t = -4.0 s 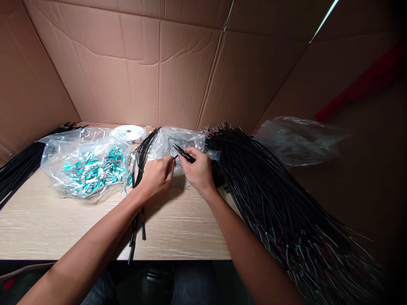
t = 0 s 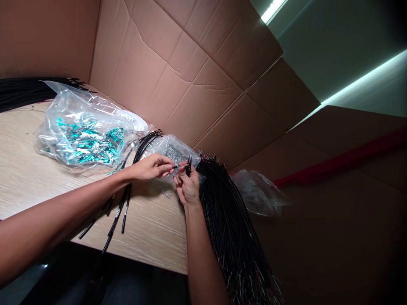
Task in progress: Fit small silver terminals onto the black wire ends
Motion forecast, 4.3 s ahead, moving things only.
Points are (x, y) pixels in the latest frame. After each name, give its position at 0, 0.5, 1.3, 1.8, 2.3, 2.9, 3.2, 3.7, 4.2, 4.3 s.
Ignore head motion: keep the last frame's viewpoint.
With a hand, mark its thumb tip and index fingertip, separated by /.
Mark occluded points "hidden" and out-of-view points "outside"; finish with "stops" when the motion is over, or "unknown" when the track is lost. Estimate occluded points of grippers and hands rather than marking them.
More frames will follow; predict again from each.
black cable with white label: (104, 210) (118, 204) (120, 203) (120, 202) (124, 202) (124, 203) (124, 205) (123, 204) (123, 201) (122, 200)
left hand: (176, 167)/(169, 176) (177, 169)/(169, 175) (176, 166)/(168, 173) (173, 166)/(167, 172) (174, 166)/(164, 173) (174, 169)/(170, 175) (174, 172)/(165, 178) (175, 168)/(167, 175) (167, 161)/(164, 168) (165, 159)/(163, 166)
right hand: (182, 165)/(181, 165) (178, 162)/(174, 163) (177, 163)/(175, 169) (181, 162)/(178, 159) (178, 164)/(177, 162) (191, 160)/(182, 163) (184, 168)/(184, 164) (173, 165)/(175, 166) (187, 158)/(181, 168) (183, 161)/(181, 171)

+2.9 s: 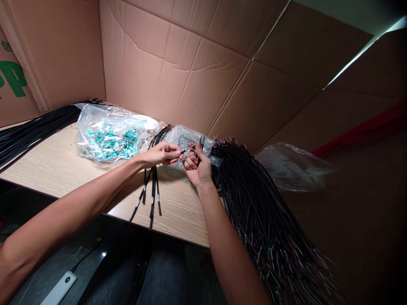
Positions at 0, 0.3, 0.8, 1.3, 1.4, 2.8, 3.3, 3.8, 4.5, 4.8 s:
small black snips: (201, 146) (201, 147) (197, 149) hidden hidden (187, 157) (183, 156) (189, 156) hidden hidden
left hand: (183, 152)/(181, 159) (183, 155)/(176, 162) (183, 151)/(177, 159) (176, 147)/(175, 155) (175, 146)/(174, 153) (176, 153)/(174, 161) (172, 157)/(171, 162) (176, 152)/(173, 158) (175, 153)/(173, 156) (177, 151)/(175, 156)
right hand: (197, 141)/(190, 146) (191, 149)/(192, 147) (182, 150)/(185, 151) (195, 142)/(192, 152) (192, 146)/(192, 156) (183, 155)/(183, 160) (181, 157)/(181, 163) (185, 154)/(185, 160) (186, 151)/(184, 161) (187, 148)/(184, 159)

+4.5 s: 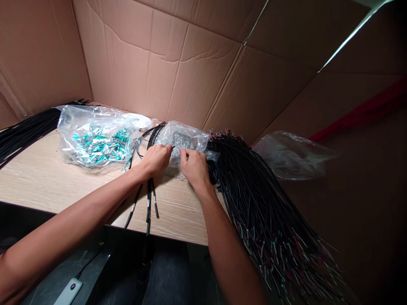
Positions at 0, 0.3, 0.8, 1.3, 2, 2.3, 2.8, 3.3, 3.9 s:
small black snips: hidden hidden hidden hidden hidden (190, 147) (196, 144) (191, 147) (182, 151)
black cable with white label: (139, 191) (140, 190) (140, 191) (141, 185) stops
left hand: (169, 151)/(168, 154) (172, 149)/(171, 154) (170, 148)/(171, 151) (173, 142)/(172, 151) (173, 144)/(171, 153) (173, 145)/(170, 155) (174, 150)/(175, 156) (175, 145)/(177, 146) (173, 145)/(174, 149)
right hand: (181, 149)/(179, 159) (182, 145)/(179, 157) (180, 143)/(177, 153) (180, 143)/(173, 149) (180, 140)/(177, 152) (191, 136)/(184, 146) (182, 144)/(183, 147) (191, 137)/(182, 151) (181, 142)/(178, 156)

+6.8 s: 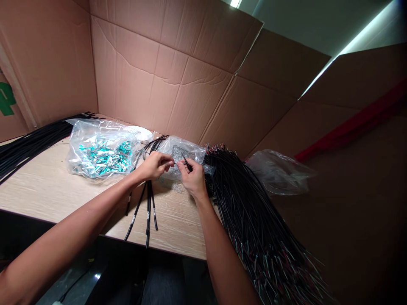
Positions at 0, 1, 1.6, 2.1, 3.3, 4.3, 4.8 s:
small black snips: (188, 164) (190, 164) (189, 166) (189, 166) (191, 164) (189, 174) (155, 155)
left hand: (173, 164)/(171, 171) (177, 164)/(175, 169) (174, 163)/(173, 169) (175, 164)/(176, 168) (175, 170)/(181, 174) (172, 161)/(177, 160) unknown
right hand: (178, 162)/(178, 166) (182, 159)/(182, 166) (179, 163)/(179, 162) (180, 161)/(179, 169) (180, 170)/(182, 171) (183, 169)/(187, 172) (146, 155)/(146, 159)

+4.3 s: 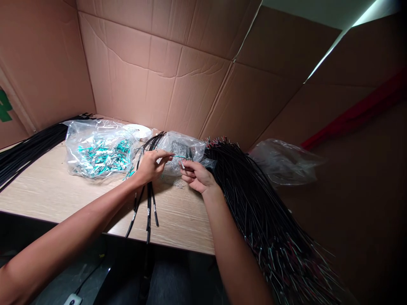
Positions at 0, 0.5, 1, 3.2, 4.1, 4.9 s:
small black snips: (188, 169) (152, 151) (175, 143) (186, 152) (178, 155) (183, 158)
right hand: (181, 163)/(186, 166) (142, 152)/(143, 156) (162, 139)/(161, 134) (175, 149)/(176, 150) (180, 149)/(178, 161) (174, 153)/(174, 157)

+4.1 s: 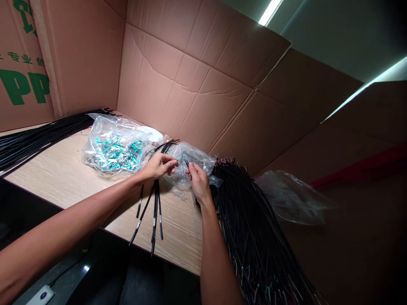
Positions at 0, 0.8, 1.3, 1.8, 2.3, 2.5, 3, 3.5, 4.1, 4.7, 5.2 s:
small black snips: (188, 167) (193, 171) (191, 173) (192, 171) hidden hidden hidden (194, 165) (190, 165) (198, 164) (207, 164)
right hand: (192, 162)/(186, 173) (185, 165)/(183, 168) (181, 166)/(178, 169) (182, 165)/(178, 167) (180, 160)/(180, 169) (181, 160)/(183, 170) (182, 168)/(181, 174) (184, 161)/(185, 165) (184, 164)/(183, 170) (192, 161)/(191, 169) (202, 158)/(199, 162)

